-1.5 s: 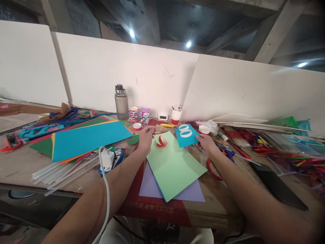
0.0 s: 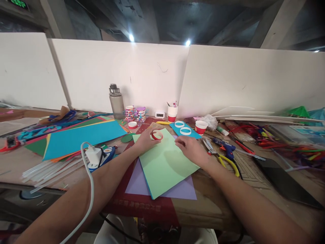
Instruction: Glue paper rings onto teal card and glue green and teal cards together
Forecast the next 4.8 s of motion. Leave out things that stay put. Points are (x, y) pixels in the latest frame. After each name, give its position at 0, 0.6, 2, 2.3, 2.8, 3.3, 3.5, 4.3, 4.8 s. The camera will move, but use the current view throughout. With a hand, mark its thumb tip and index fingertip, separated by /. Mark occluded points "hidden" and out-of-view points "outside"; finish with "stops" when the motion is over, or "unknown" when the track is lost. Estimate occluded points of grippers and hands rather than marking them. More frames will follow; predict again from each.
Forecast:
light green card sheet: (166, 161) (166, 161) (161, 160) (158, 146) (179, 122) (182, 120) (168, 109) (166, 128) (163, 141)
plain teal card sheet: (148, 187) (148, 187) (150, 186) (158, 158) (183, 128) (173, 141) (172, 120) (168, 140) (163, 160)
red and white cut paper cup piece: (157, 136) (175, 146) hidden (147, 127) stops
left hand: (160, 141)/(160, 129) (179, 155)/(176, 132) unknown
right hand: (178, 143)/(176, 144) (178, 143)/(176, 141) (169, 192)/(159, 171) (175, 158)/(171, 160) (216, 122)/(207, 124) (228, 120)/(226, 107) (223, 122)/(228, 105) (171, 151)/(170, 140) (180, 157)/(176, 155)

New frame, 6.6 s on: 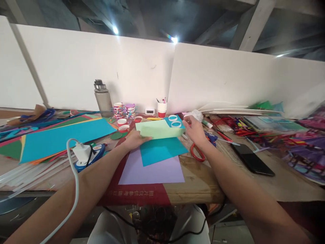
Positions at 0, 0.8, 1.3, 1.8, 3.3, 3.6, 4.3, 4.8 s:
blue hot glue gun: (212, 138) (198, 139) (187, 139) (181, 137) (160, 139) (148, 140) (149, 141) (146, 141)

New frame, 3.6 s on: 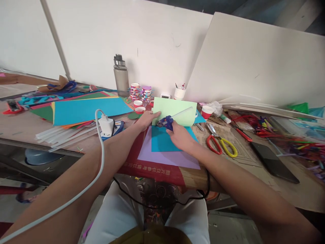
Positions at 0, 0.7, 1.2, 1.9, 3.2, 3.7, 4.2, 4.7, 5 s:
blue hot glue gun: (167, 123) (168, 124) (165, 123) (165, 123) (198, 124) (202, 125) (202, 125) (193, 124) (197, 125)
right hand: (168, 130)/(169, 128) (170, 132)/(169, 129) (168, 130)/(167, 127) (168, 131)/(167, 127) (196, 129)/(201, 128) (203, 131)/(204, 127) (202, 130)/(204, 128) (194, 130)/(196, 129) (196, 130)/(199, 130)

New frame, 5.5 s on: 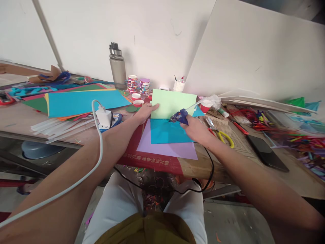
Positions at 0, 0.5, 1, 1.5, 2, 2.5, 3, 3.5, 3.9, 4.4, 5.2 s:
blue hot glue gun: (180, 117) (186, 117) (169, 115) (176, 115) (181, 116) (168, 115) (161, 114) (165, 118) (162, 116) (180, 118) (167, 116)
right hand: (182, 124)/(185, 122) (188, 124)/(190, 123) (172, 123)/(173, 121) (178, 123)/(180, 122) (182, 123)/(184, 121) (171, 123)/(172, 121) (164, 122)/(165, 121) (168, 125)/(168, 124) (165, 124)/(166, 123) (181, 124)/(183, 124) (170, 124)/(170, 121)

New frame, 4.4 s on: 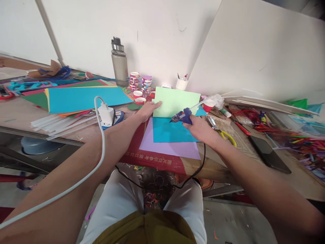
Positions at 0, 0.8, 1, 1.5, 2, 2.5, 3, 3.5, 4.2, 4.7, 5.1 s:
blue hot glue gun: (183, 117) (169, 114) (177, 115) (171, 116) (183, 116) (198, 117) (205, 118) (205, 118) (201, 119) (203, 119) (193, 118)
right hand: (183, 123)/(185, 123) (172, 122)/(172, 119) (179, 122)/(180, 120) (173, 124)/(174, 123) (185, 123)/(186, 122) (197, 123)/(200, 122) (205, 124)/(206, 123) (206, 124)/(207, 123) (201, 125)/(203, 124) (203, 125)/(206, 125) (193, 124)/(195, 123)

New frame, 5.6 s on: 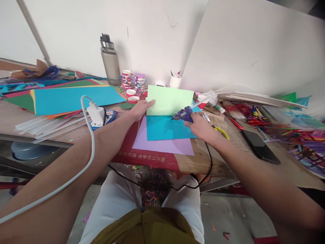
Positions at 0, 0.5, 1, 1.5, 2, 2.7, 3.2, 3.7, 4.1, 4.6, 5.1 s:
light green card sheet: (170, 100) (170, 101) (170, 101) (170, 100) (170, 100) (169, 107) (170, 115) (168, 119) stops
blue hot glue gun: (184, 115) (195, 117) (186, 113) (174, 115) (189, 115) (218, 122) (227, 125) (231, 127) stops
left hand: (157, 100)/(157, 105) (157, 100)/(157, 105) (157, 101)/(158, 106) (157, 101)/(158, 106) (157, 101)/(158, 106) (158, 118)/(161, 114) (153, 125)/(163, 122) (173, 127)/(170, 114) (173, 130)/(169, 115) (172, 129)/(168, 116) (176, 126)/(170, 115)
right hand: (186, 122)/(187, 121) (196, 122)/(197, 121) (186, 120)/(188, 120) (177, 122)/(179, 122) (189, 122)/(191, 122) (216, 127)/(217, 127) (227, 120)/(229, 124) (167, 121)/(169, 112) (167, 121)/(170, 113) unknown

